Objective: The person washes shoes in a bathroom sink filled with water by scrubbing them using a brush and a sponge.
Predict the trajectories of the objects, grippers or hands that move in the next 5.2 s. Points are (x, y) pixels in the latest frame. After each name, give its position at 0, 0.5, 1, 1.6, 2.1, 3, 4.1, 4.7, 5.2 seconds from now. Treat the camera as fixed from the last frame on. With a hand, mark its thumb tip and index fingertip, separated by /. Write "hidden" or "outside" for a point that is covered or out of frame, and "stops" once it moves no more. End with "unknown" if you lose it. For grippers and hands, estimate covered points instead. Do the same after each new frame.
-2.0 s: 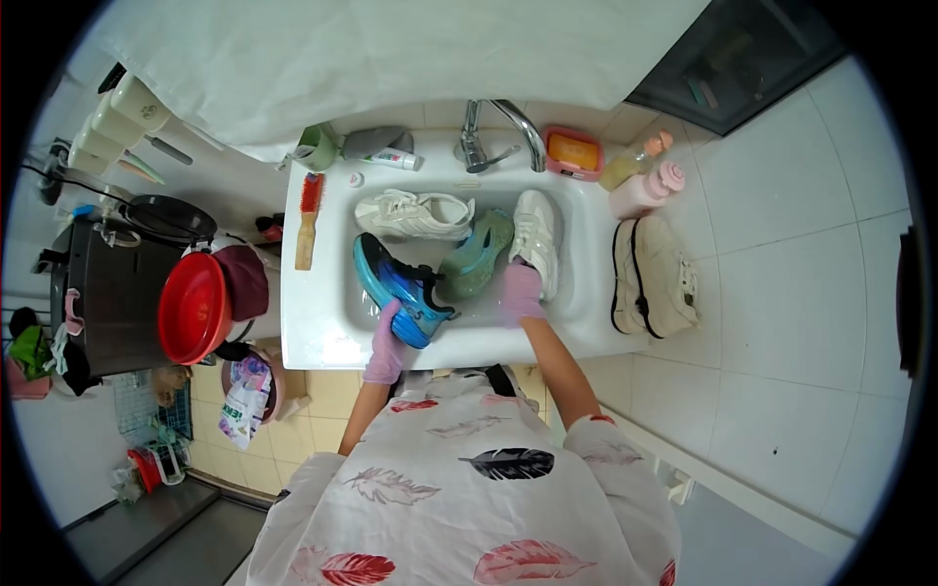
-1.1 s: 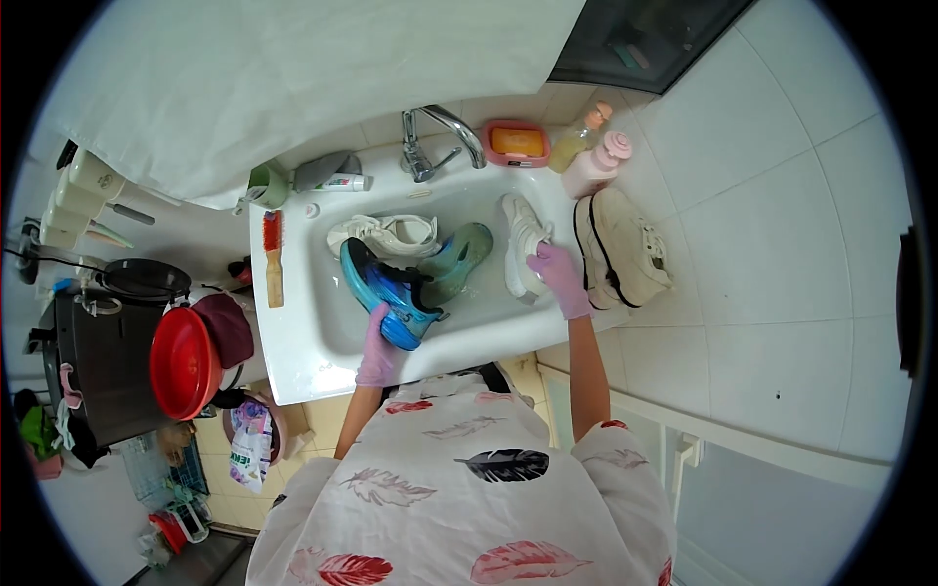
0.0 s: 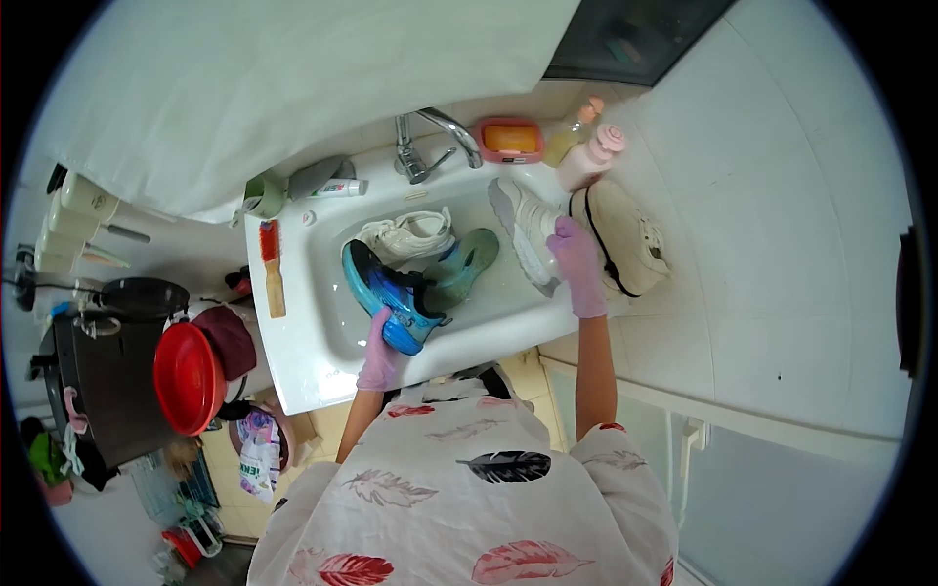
white sneaker: (529, 231) (655, 210) (653, 210) (639, 206) (637, 209) (636, 200) (633, 201) (648, 212) (651, 227)
blue and black sneaker: (390, 296) (413, 290) (401, 287) (384, 288) (389, 288) (382, 287) (380, 288) (383, 287) (388, 289)
left hand: (383, 311)/(399, 300) (402, 303)/(414, 296) (390, 302)/(402, 293) (374, 304)/(387, 295) stops
right hand: (551, 240)/(551, 232) (679, 226)/(679, 213) (672, 224)/(678, 218) (646, 214)/(674, 205) (648, 206)/(664, 216) (644, 208)/(660, 205) (641, 222)/(652, 204) (667, 225)/(675, 205) (666, 246)/(685, 230)

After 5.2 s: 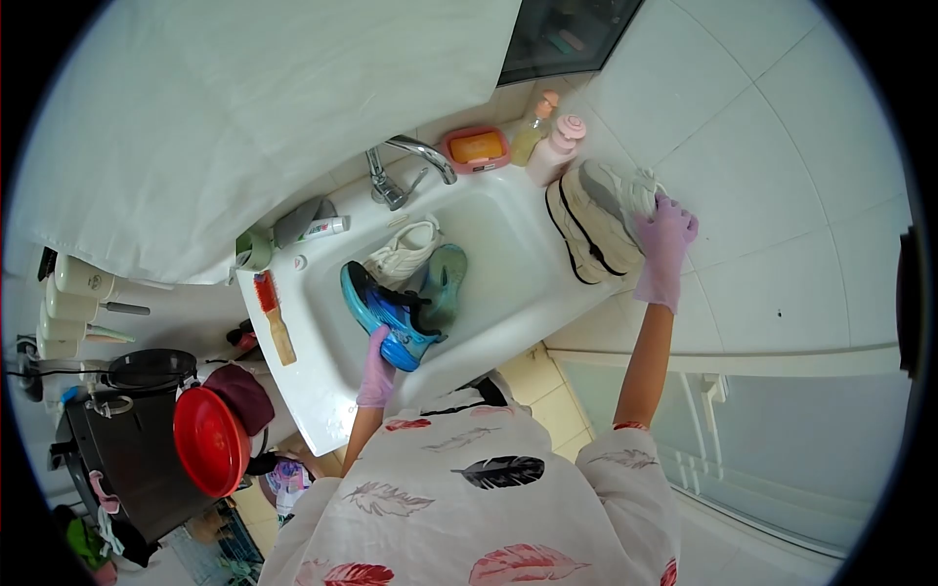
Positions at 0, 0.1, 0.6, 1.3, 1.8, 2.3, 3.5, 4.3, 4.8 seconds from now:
white sneaker: (403, 252) (403, 252) (403, 252) (403, 252) (403, 252) (403, 252) (403, 252) (428, 246) (404, 253)
blue and black sneaker: (390, 315) (391, 315) (381, 320) (353, 333) (354, 334) (358, 333) (357, 312) (369, 322) (375, 319)
blue sneaker with green sole: (443, 283) (443, 283) (443, 283) (443, 283) (436, 288) (440, 284) (406, 296) stops
right hand: (644, 217)/(659, 198) (640, 217)/(656, 194) (603, 201)/(617, 192) (454, 285)/(440, 254) (471, 282)/(471, 265) (464, 258)/(464, 249) (469, 286)/(474, 275) (461, 254)/(472, 242) (444, 249)/(456, 237)

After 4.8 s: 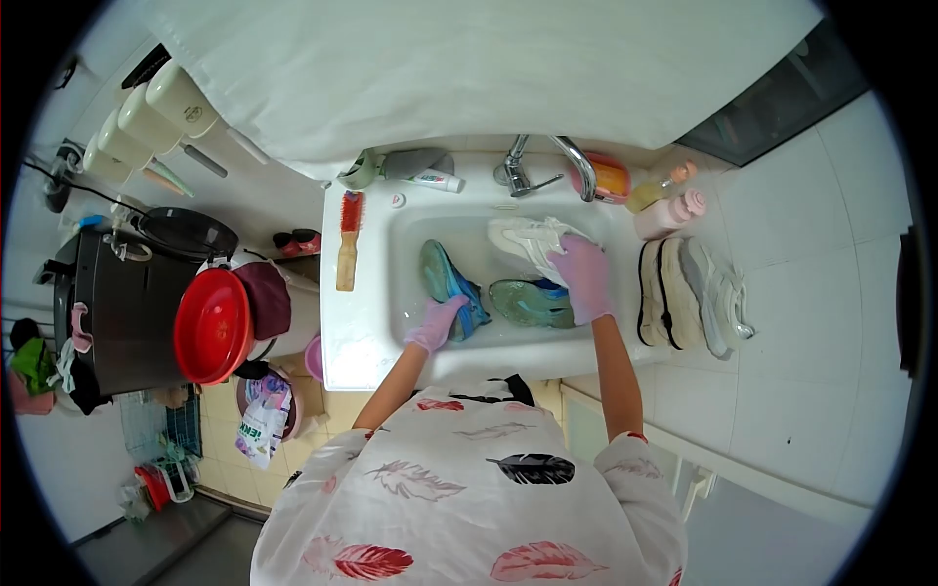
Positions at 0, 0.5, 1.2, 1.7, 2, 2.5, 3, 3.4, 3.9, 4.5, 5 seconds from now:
white sneaker: (538, 245) (373, 277) (346, 292) (349, 287) (355, 290) (356, 290) (355, 290) (350, 281) (349, 276) (348, 238) (350, 237)
blue and black sneaker: (451, 287) (451, 321) (430, 276) (428, 264) (428, 264) (428, 264) (428, 264) (428, 264) (428, 264) (428, 264) (451, 276)
wooden brush with red bristles: (349, 240) (349, 240) (349, 240) (349, 240) (339, 227) (335, 252) (286, 269) (312, 266) (280, 265) (288, 276) (401, 295)
left hand: (464, 298)/(451, 297) (456, 295)/(449, 292) (459, 324)/(454, 299) (313, 268)/(305, 276) (334, 261)/(325, 262) (317, 278)/(315, 270) (284, 296)/(281, 290) (296, 296)/(296, 288) (277, 291)/(277, 284) (274, 314)/(270, 303) (391, 322)/(388, 312)
right hand: (551, 255)/(564, 250) (397, 279)/(403, 270) (372, 286)/(378, 276) (377, 282)/(383, 277) (386, 286)/(391, 281) (388, 290)/(394, 284) (385, 287)/(392, 281) (378, 269)/(383, 263) (375, 265)/(380, 258) (383, 251)/(390, 230) (461, 282)/(472, 283)

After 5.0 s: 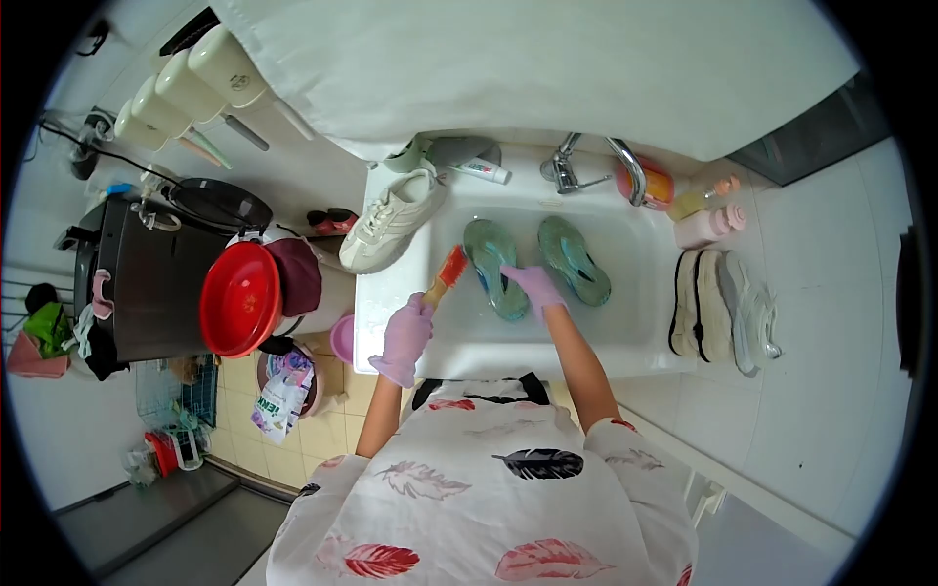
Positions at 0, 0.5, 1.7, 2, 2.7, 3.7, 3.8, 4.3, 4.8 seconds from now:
blue and black sneaker: (495, 268) (520, 260) (528, 291) (527, 287) (539, 266) (534, 287) (537, 287) (529, 278) (524, 267)
wooden brush with red bristles: (441, 283) (467, 274) (412, 280) (443, 286) (471, 280) (496, 268) (494, 273) (483, 278) (502, 310)
left hand: (430, 309)/(427, 299) (442, 313)/(442, 296) (378, 315)/(367, 306) (415, 319)/(402, 316) (458, 311)/(449, 319) (474, 301)/(470, 282) (473, 303)/(471, 289) (465, 297)/(478, 310) (494, 312)/(505, 333)
right hand: (502, 274)/(511, 276) (518, 265)/(545, 267) (541, 309)/(533, 301) (538, 299)/(527, 303) (546, 288)/(562, 263) (541, 297)/(549, 297) (544, 296)/(552, 297) (540, 272)/(563, 261) (512, 262)/(503, 250)

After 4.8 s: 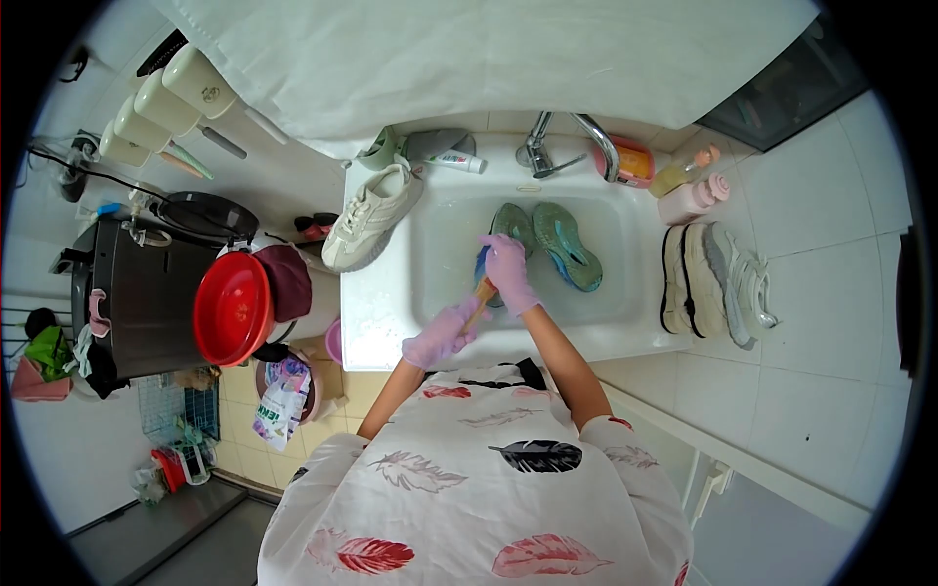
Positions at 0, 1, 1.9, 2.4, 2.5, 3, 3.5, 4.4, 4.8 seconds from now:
wooden brush with red bristles: (482, 296) (481, 279) (491, 268) (487, 271) (485, 273) (498, 258) (492, 261) (495, 256) (496, 272)
left hand: (475, 298)/(488, 319) (483, 303)/(481, 316) (486, 307)/(475, 309) (491, 303)/(484, 299) (488, 298)/(480, 295) (494, 300)/(483, 292) (490, 292)/(488, 287) (500, 290)/(496, 275) (498, 302)/(493, 298)
right hand: (492, 249)/(483, 238) (488, 240)/(480, 238) (500, 225)/(491, 243) (499, 227)/(496, 229) (497, 228)/(499, 231) (520, 215)/(500, 231) (496, 230)/(509, 236) (502, 219)/(509, 225) (505, 211)/(510, 220)

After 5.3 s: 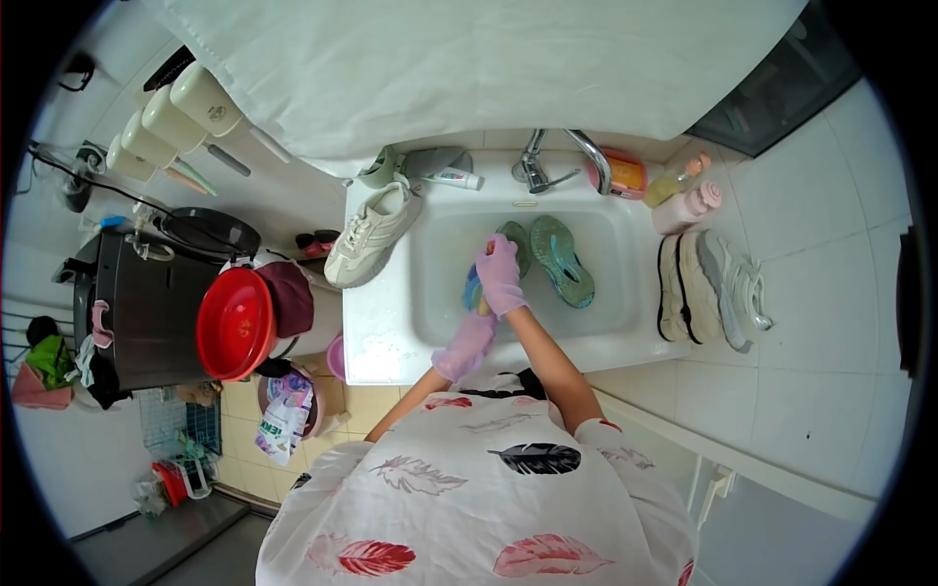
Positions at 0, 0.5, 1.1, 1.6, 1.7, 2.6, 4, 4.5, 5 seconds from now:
blue and black sneaker: (495, 261) (495, 261) (495, 261) (495, 261) (495, 261) (495, 261) (507, 269) (453, 309) (361, 345)
wooden brush with red bristles: (485, 286) (489, 286) (472, 263) (450, 257) (447, 258) (504, 277) (559, 293) (527, 296) (459, 321)
left hand: (496, 312)/(492, 323) (490, 327)/(478, 307) (466, 303)/(458, 289) (454, 294)/(454, 296) (453, 294)/(456, 301) (494, 307)/(484, 321) (471, 264)/(491, 262) (455, 312)/(419, 289) (375, 351)/(356, 326)
right hand: (483, 247)/(490, 244) (498, 232)/(497, 254) (488, 233)/(481, 253) (493, 176)/(495, 181) (491, 174)/(494, 179) (497, 263)/(495, 261) (555, 277)/(550, 279) (518, 283)/(514, 285) (451, 306)/(445, 310)

